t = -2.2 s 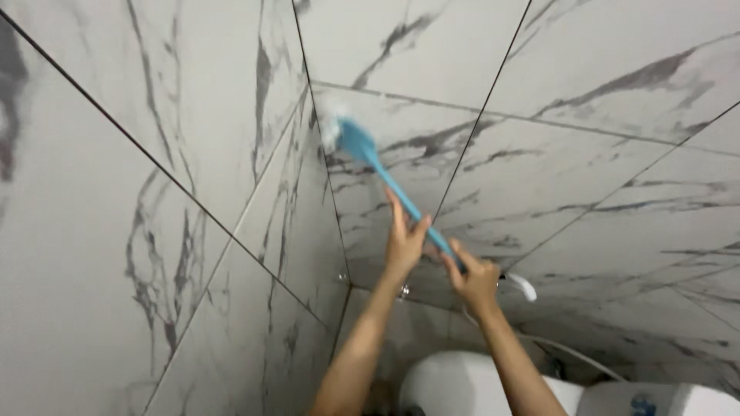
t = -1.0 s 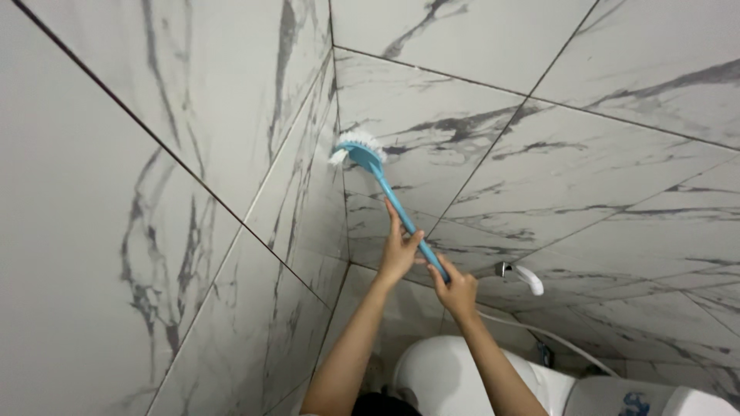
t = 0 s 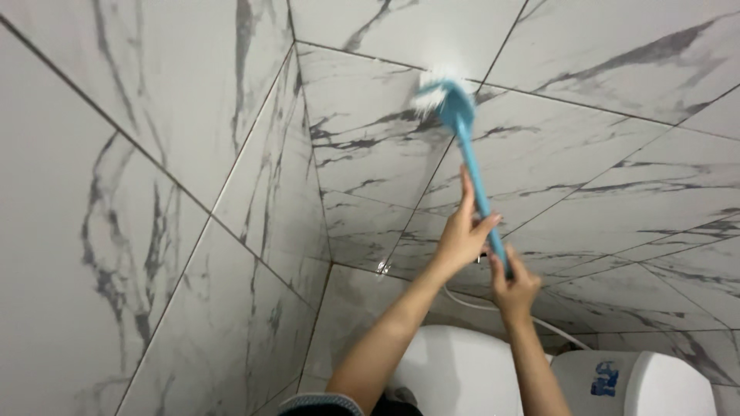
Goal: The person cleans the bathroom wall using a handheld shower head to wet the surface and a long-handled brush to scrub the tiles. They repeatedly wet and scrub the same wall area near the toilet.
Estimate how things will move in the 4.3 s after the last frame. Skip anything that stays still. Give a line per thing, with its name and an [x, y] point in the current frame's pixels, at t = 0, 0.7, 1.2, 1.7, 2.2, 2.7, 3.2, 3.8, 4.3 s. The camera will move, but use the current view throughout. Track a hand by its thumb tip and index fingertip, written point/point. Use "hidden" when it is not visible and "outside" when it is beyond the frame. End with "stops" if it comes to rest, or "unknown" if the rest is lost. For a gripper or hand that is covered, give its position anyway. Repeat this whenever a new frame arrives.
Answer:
blue long-handled scrub brush: [474, 173] [487, 189] [459, 170] [444, 185] [445, 227] [476, 222] [479, 208] [445, 202] [420, 204]
left hand: [493, 221]/[456, 172] [504, 231]/[476, 183] [462, 224]/[449, 177] [446, 233]/[436, 188] [461, 260]/[440, 217] [492, 251]/[484, 220] [481, 242]/[489, 213] [448, 235]/[447, 206] [420, 233]/[418, 196]
right hand: [492, 258]/[503, 246] [493, 267]/[497, 265] [440, 256]/[432, 258] [427, 265]/[418, 273] [445, 298]/[447, 295] [508, 281]/[506, 261] [516, 269]/[517, 252] [483, 254]/[482, 239] [458, 245]/[459, 228]

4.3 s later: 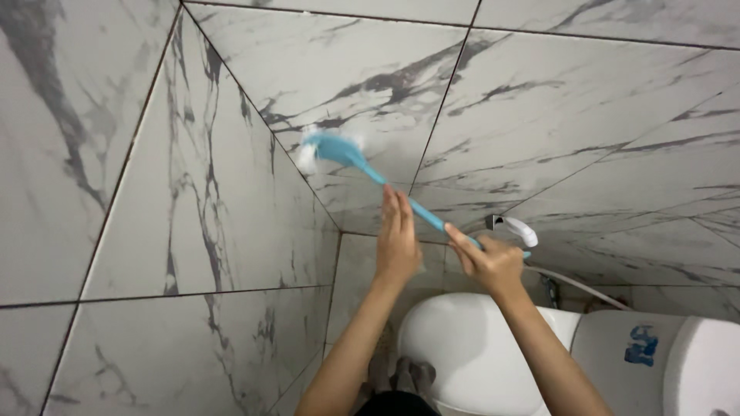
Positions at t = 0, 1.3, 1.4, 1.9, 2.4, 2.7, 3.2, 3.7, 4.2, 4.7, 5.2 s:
blue long-handled scrub brush: [405, 200] [433, 233] [428, 234] [438, 239] [373, 226] [419, 234] [458, 238] [453, 227] [548, 208] [443, 168] [622, 154]
left hand: [409, 231]/[401, 191] [420, 262]/[416, 220] [416, 260]/[411, 220] [426, 263]/[423, 222] [378, 247]/[359, 214] [415, 255]/[409, 219] [448, 260]/[443, 220] [451, 251]/[446, 211] [546, 265]/[562, 227] [472, 210]/[455, 174] [614, 200]/[601, 132]
right hand: [453, 243]/[451, 226] [465, 261]/[457, 246] [459, 262]/[450, 246] [465, 270]/[463, 254] [408, 251]/[404, 235] [449, 264]/[448, 247] [486, 273]/[486, 256] [485, 267]/[488, 248] [548, 296]/[565, 284] [470, 250]/[483, 232] [673, 219]/[694, 192]

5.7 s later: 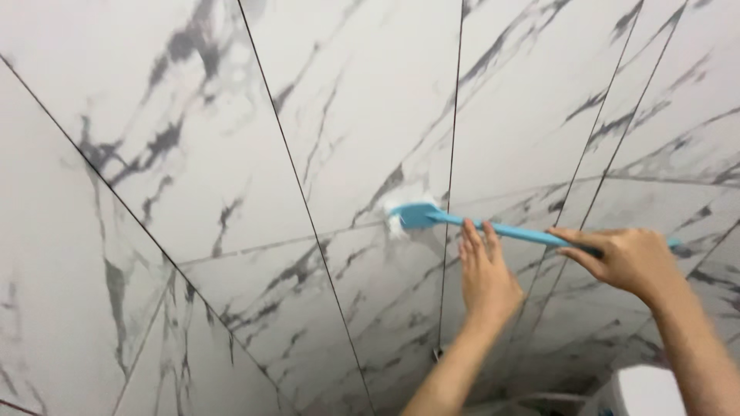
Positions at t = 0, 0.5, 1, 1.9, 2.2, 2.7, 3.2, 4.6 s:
blue long-handled scrub brush: [515, 232] [453, 217] [523, 212] [425, 277] [402, 252] [401, 261] [420, 288] [465, 269]
left hand: [499, 271]/[473, 222] [461, 249]/[424, 207] [509, 250]/[482, 200] [428, 303]/[396, 264] [414, 285]/[387, 247] [406, 293]/[380, 255] [430, 319]/[406, 277] [479, 299]/[471, 261]
right hand: [552, 255]/[548, 228] [492, 233]/[488, 211] [556, 232]/[554, 208] [458, 286]/[453, 269] [451, 279]/[448, 260] [445, 280]/[442, 263] [466, 307]/[467, 291] [507, 307]/[523, 316]

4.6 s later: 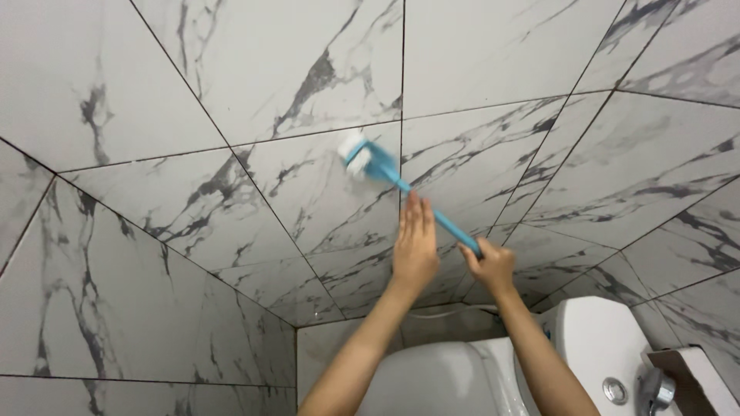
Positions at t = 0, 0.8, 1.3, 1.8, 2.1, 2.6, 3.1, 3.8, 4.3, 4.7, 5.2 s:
blue long-handled scrub brush: [422, 205] [344, 248] [312, 256] [303, 265] [299, 258] [310, 255] [322, 254] [322, 267] [303, 267] [286, 263] [286, 299]
left hand: [428, 240]/[423, 200] [341, 258]/[340, 249] [303, 275]/[300, 276] [294, 279]/[291, 274] [260, 293]/[242, 296] [274, 285]/[259, 288] [285, 285]/[270, 287] [289, 294]/[273, 298] [271, 295]/[251, 302] [254, 304]/[236, 312] [262, 325]/[245, 335]
right hand: [462, 246]/[477, 255] [291, 300]/[286, 306] [280, 304]/[279, 304] [315, 257]/[311, 261] [310, 242]/[304, 246] [325, 243]/[317, 243] [339, 242]/[331, 242] [342, 252]/[334, 254] [329, 248]/[323, 258] [306, 245]/[300, 255] [312, 273]/[306, 284]

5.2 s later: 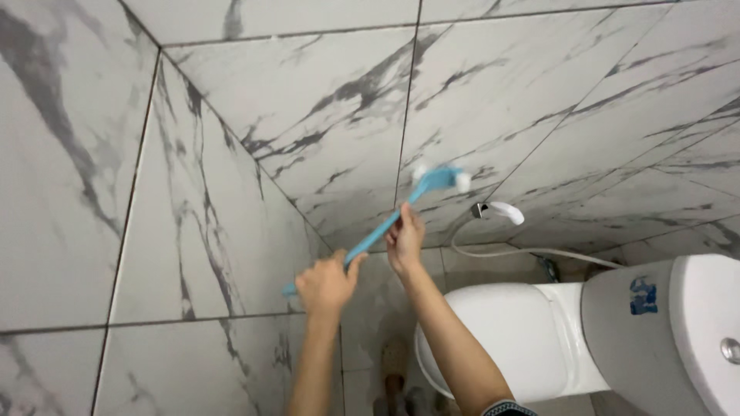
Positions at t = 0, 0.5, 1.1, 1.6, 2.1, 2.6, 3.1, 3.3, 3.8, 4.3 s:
blue long-handled scrub brush: [382, 229] [376, 185] [373, 225] [372, 195] [391, 256] [442, 254] [438, 250] [423, 210] [426, 209] [403, 214]
left hand: [363, 254]/[341, 261] [348, 244]/[330, 257] [350, 266]/[333, 278] [352, 256]/[346, 265] [379, 295]/[368, 310] [456, 310]/[458, 298] [453, 252]/[462, 255] [441, 219]/[447, 215] [443, 222]/[448, 217] [420, 224]/[421, 217]
right hand: [406, 204]/[399, 215] [387, 167]/[380, 180] [386, 207]/[379, 219] [371, 185]/[366, 197] [395, 238]/[392, 248] [441, 303]/[437, 297] [462, 270]/[468, 256] [455, 235]/[465, 231] [460, 235]/[477, 238] [439, 233]/[458, 236]

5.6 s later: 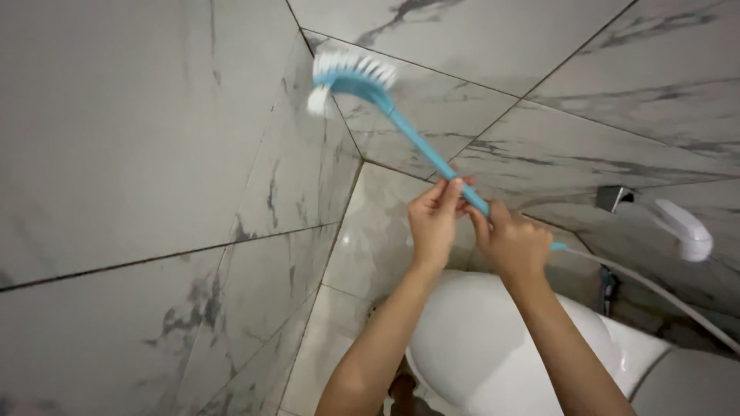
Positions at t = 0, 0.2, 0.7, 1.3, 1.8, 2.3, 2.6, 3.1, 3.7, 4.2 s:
blue long-handled scrub brush: [431, 156] [419, 167] [415, 164] [400, 186] [448, 174] [454, 197] [444, 209] [469, 208] [509, 197] [479, 230]
left hand: [454, 183]/[461, 174] [435, 180]/[442, 177] [436, 183]/[441, 179] [410, 191]/[414, 194] [467, 186]/[473, 185] [470, 208]/[475, 209] [449, 208]/[456, 214] [472, 203]/[476, 211] [529, 214]/[537, 218] [485, 230]/[490, 238]
right hand: [470, 208]/[494, 220] [449, 202]/[472, 210] [453, 208]/[474, 214] [424, 213]/[442, 220] [483, 217]/[510, 232] [485, 235]/[510, 244] [466, 236]/[489, 239] [489, 234]/[515, 241] [538, 247]/[567, 265] [500, 262]/[522, 272]

